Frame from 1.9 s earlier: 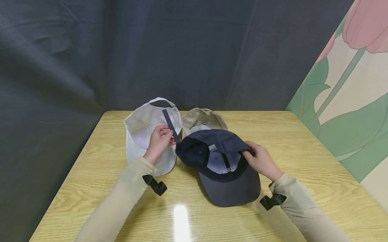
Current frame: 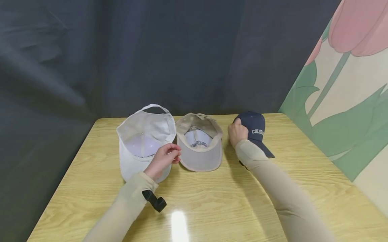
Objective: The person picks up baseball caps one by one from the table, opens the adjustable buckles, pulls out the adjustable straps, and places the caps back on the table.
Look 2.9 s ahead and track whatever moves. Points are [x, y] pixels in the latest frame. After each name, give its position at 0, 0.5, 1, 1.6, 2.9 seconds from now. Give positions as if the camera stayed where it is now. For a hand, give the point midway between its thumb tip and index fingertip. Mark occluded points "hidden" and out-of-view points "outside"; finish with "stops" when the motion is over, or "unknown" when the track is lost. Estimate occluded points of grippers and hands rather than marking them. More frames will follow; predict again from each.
navy blue baseball cap: [252, 133] [251, 136] [248, 139] [245, 139] [248, 134]
left hand: [184, 150] [183, 150] [178, 148] [178, 148] [169, 146]
right hand: [239, 129] [231, 132] [269, 135] [262, 147] [226, 134]

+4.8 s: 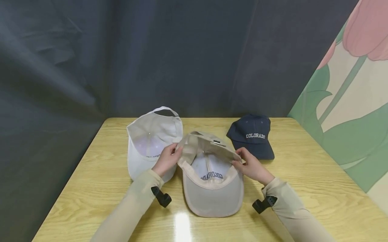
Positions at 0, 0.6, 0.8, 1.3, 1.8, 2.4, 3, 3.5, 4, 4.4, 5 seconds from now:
beige baseball cap: [212, 174] [208, 178] [208, 178] [207, 178] [206, 181] [205, 184] [205, 184] [205, 185] [202, 186] [199, 188] [196, 191]
left hand: [188, 147] [185, 149] [185, 149] [192, 138] [215, 147] stops
right hand: [238, 158] [230, 151] [222, 154] [221, 151] [219, 149] [224, 144] [221, 148] stops

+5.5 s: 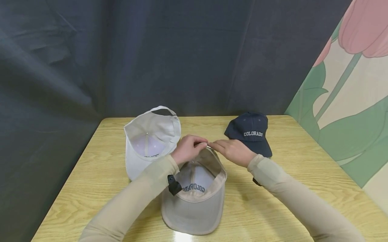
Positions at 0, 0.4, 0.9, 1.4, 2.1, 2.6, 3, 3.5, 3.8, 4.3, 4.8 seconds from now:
beige baseball cap: [195, 190] [195, 188] [204, 184] [207, 181] [208, 182] [208, 185] stops

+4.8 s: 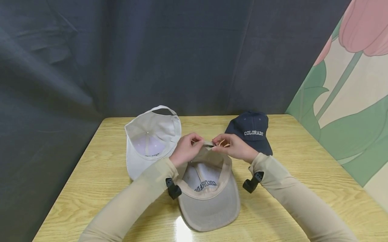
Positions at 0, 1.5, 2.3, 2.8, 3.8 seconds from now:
left hand: [208, 141] [185, 123] [176, 127] [182, 135] [184, 146]
right hand: [216, 147] [230, 145] [229, 146] [227, 150] [231, 157]

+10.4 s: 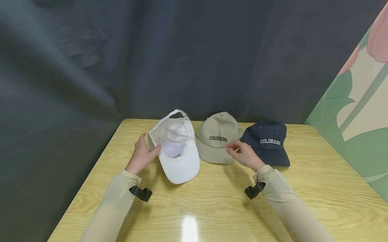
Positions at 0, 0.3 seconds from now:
left hand: [155, 139] [149, 148]

